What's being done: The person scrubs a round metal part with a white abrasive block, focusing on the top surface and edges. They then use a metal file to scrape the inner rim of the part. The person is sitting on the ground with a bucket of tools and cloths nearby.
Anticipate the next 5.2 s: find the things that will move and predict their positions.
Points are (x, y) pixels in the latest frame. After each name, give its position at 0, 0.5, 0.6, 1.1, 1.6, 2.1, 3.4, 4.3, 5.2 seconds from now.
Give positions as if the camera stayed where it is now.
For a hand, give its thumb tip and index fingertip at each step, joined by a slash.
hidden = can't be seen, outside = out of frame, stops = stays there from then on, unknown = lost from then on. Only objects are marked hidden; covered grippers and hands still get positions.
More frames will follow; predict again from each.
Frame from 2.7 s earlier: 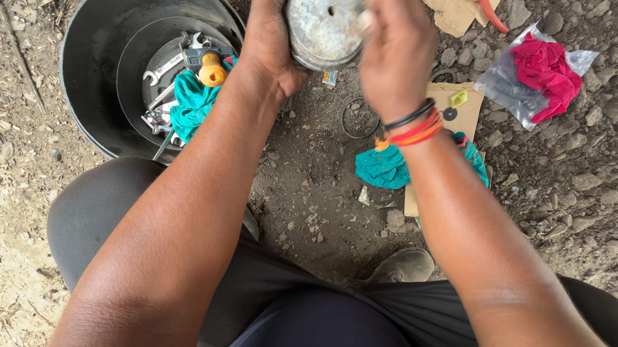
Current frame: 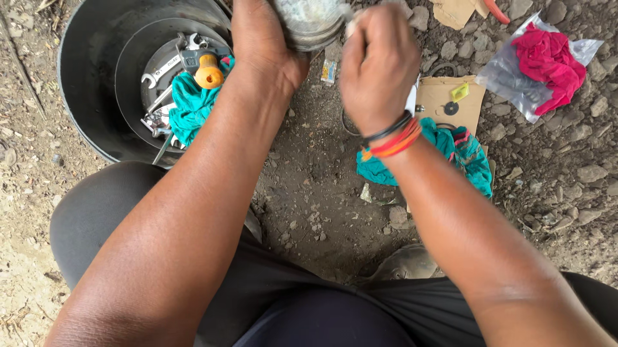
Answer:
round metal housing with center hole: hidden (313, 15) (314, 15) (315, 16) (325, 20) (323, 14) (332, 20) (323, 13) hidden
small flat metal scraper: (346, 12) (349, 12) (343, 25) (351, 15) (360, 5) hidden (361, 7) hidden hidden
right hand: (354, 28)/(360, 27) (352, 23)/(356, 26) (347, 31)/(353, 34) (349, 24)/(354, 27) (357, 14)/(363, 21) (347, 28)/(354, 29) (362, 18)/(368, 23) (337, 37)/(344, 42) (345, 25)/(350, 33)

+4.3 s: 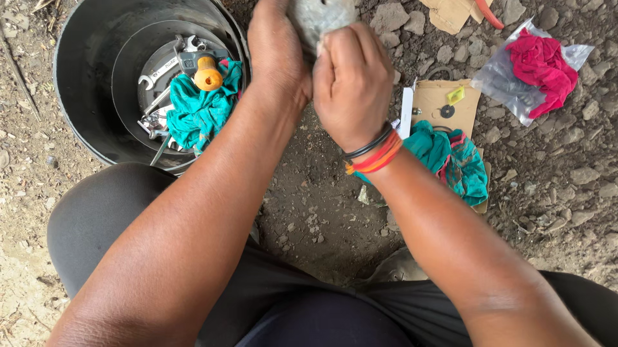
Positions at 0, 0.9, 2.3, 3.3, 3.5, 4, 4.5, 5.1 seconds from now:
small flat metal scraper: hidden hidden (350, 17) (353, 7) (354, 5) hidden hidden (334, 38)
right hand: (335, 43)/(341, 48) (342, 32)/(347, 39) (349, 27)/(356, 29) (349, 31)/(355, 38) (355, 17)/(358, 24) (344, 38)/(349, 43) (346, 33)/(350, 39) (345, 41)/(350, 46)

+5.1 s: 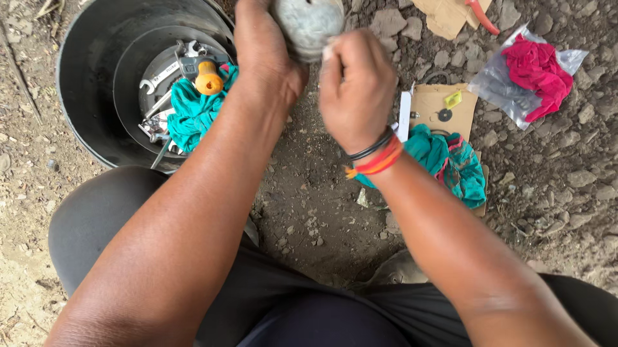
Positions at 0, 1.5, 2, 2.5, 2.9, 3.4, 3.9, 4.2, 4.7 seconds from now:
round metal housing with center hole: (309, 24) (312, 21) (311, 17) (309, 14) (329, 17) (325, 25) (319, 24) (320, 23) (314, 19)
small flat metal scraper: (330, 41) hidden hidden (348, 15) (356, 12) (366, 7) (351, 18) (343, 24) (329, 34)
right hand: (342, 44)/(346, 49) (335, 42)/(341, 44) (363, 23)/(362, 22) (357, 23)/(361, 30) outside/(387, 15) (370, 6)/(372, 14) (353, 25)/(357, 32) (353, 27)/(357, 35) (333, 51)/(341, 59)

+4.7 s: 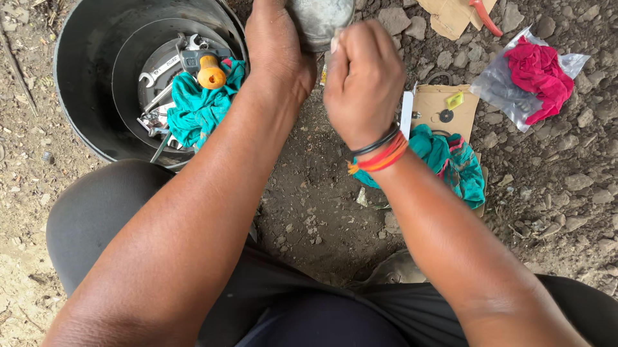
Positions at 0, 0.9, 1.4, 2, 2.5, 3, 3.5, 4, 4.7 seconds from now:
round metal housing with center hole: (322, 16) (324, 21) (319, 22) (318, 19) (320, 20) (325, 15) (331, 28) (328, 27) (320, 30)
small flat metal scraper: (339, 32) (360, 19) (353, 22) (351, 18) (360, 12) (364, 6) (369, 14) hidden hidden
right hand: (342, 49)/(349, 57) (366, 26)/(371, 30) (356, 32)/(361, 37) (354, 35)/(361, 40) (364, 26)/(368, 30) (373, 21)/(379, 24) (363, 27)/(370, 37) (359, 31)/(366, 36) (345, 51)/(351, 55)

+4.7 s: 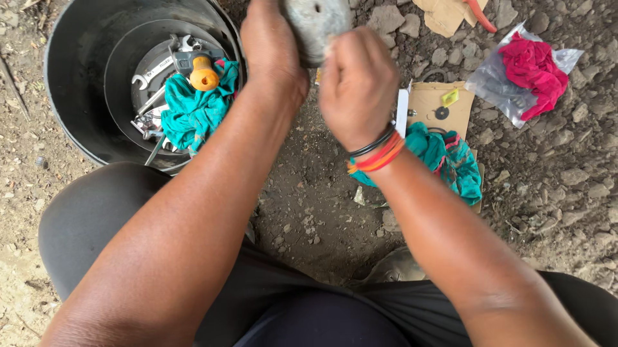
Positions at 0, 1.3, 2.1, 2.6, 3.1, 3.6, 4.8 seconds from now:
round metal housing with center hole: (316, 27) (329, 31) (329, 31) (326, 24) (317, 24) (312, 21) (322, 31)
left hand: outside outside outside/(305, 1) outside outside outside outside
right hand: (340, 48)/(346, 52) (354, 30)/(357, 34) (350, 30)/(352, 38) (356, 28)/(363, 34) (354, 33)/(357, 38) (344, 41)/(350, 49) (357, 32)/(363, 41)

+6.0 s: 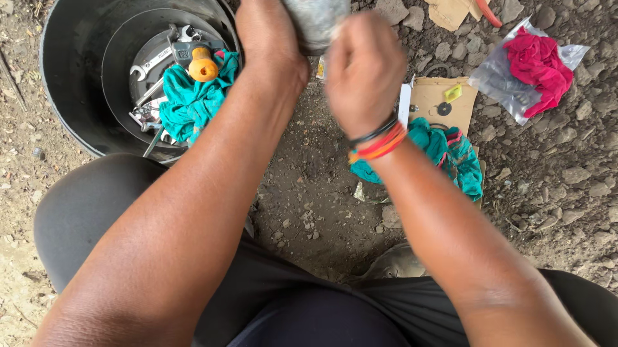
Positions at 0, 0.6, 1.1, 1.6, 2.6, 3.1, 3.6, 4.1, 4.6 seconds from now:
round metal housing with center hole: (318, 18) (325, 21) (318, 18) (315, 14) (324, 18) (322, 13) (319, 6) (369, 53) (373, 73)
small flat metal scraper: hidden (359, 11) (348, 17) (336, 24) (350, 10) (342, 11) outside (440, 51) (426, 42)
right hand: (341, 32)/(347, 38) (352, 24)/(357, 35) (350, 25)/(356, 34) (346, 30)/(352, 36) (352, 21)/(356, 27) (349, 20)/(356, 25) outside/(399, 12) (440, 59)/(441, 62) (433, 62)/(433, 59)

